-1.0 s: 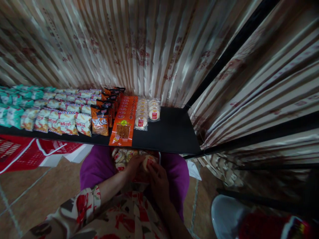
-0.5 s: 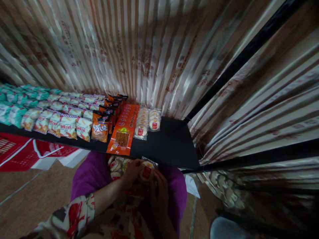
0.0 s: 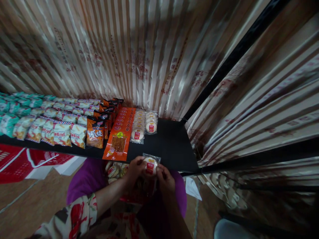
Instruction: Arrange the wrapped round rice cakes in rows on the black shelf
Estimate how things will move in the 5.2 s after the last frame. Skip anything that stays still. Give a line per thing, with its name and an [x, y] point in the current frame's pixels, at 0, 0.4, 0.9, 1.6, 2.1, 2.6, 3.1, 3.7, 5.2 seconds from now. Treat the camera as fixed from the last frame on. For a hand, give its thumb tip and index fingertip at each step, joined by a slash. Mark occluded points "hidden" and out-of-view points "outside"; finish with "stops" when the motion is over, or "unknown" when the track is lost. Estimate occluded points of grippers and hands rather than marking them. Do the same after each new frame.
wrapped round rice cake with red label: [151, 166] [150, 158] [152, 151] [153, 148] [155, 144] [155, 137] [154, 133] [152, 130] [152, 130]
left hand: [147, 163]/[148, 161] [147, 157]/[147, 156] [145, 155]/[144, 149] [148, 162]/[150, 150] [151, 161]/[153, 148] [153, 158]/[155, 145] [154, 152]/[155, 140] [154, 150]/[156, 138] [154, 150]/[154, 138]
right hand: [158, 169]/[156, 166] [157, 160]/[156, 156] [158, 153]/[157, 149] [160, 149]/[158, 145] [160, 145]/[160, 142] [160, 139]/[159, 136] [159, 134]/[158, 132] [158, 132]/[157, 130] [157, 132]/[158, 129]

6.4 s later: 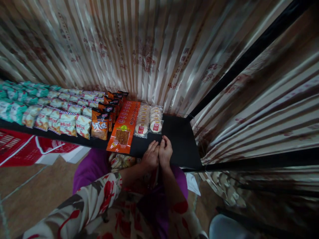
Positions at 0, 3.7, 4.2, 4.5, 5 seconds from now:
right hand: [164, 141]/[163, 137] [138, 172]/[136, 171] [131, 178]/[129, 177] [141, 170]/[139, 166] [136, 175]/[134, 175]

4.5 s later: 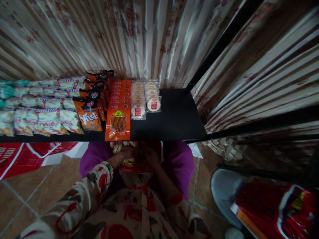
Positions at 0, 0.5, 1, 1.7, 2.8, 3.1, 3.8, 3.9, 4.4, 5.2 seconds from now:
wrapped round rice cake with red label: hidden hidden hidden hidden [142, 159] [146, 155] [152, 142] [153, 141] [154, 134] [157, 124]
right hand: [147, 151]/[144, 148] [143, 157]/[141, 157] [146, 154]/[144, 153] [143, 157]/[141, 155] [147, 153]/[144, 152] [152, 151]/[150, 152] [160, 143]/[157, 138] [161, 142]/[158, 137] [162, 135]/[160, 131] [163, 126]/[163, 122]

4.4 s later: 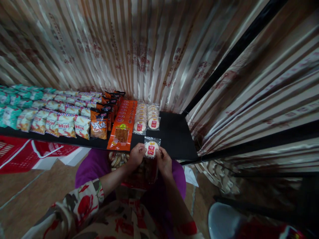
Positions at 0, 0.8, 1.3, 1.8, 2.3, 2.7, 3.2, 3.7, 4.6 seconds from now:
wrapped round rice cake with red label: [152, 148] [155, 140] [156, 135] [156, 130] [155, 128] stops
left hand: [146, 149]/[146, 148] [147, 144]/[149, 140] [149, 141]/[150, 135] [151, 140]/[153, 133] [151, 140]/[154, 134] [152, 141]/[155, 135] stops
right hand: [158, 149]/[157, 147] [160, 142]/[160, 139] [161, 137]/[161, 135] [160, 132]/[161, 130] [159, 129]/[160, 127] stops

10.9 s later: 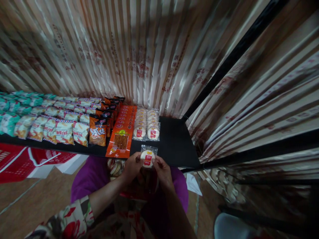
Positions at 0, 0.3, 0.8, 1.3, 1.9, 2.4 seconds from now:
wrapped round rice cake with red label: [148, 158] [152, 156] [162, 150] [173, 129] [166, 118] [163, 117]
left hand: [143, 160]/[145, 156] [144, 156]/[148, 153] [155, 152]/[157, 146] [170, 138]/[171, 128] [169, 130]/[166, 124] [166, 131]/[165, 125]
right hand: [153, 160]/[152, 156] [156, 157]/[155, 155] [167, 151]/[165, 150] [177, 131]/[175, 130] [170, 119]/[170, 119] [167, 118]/[166, 117]

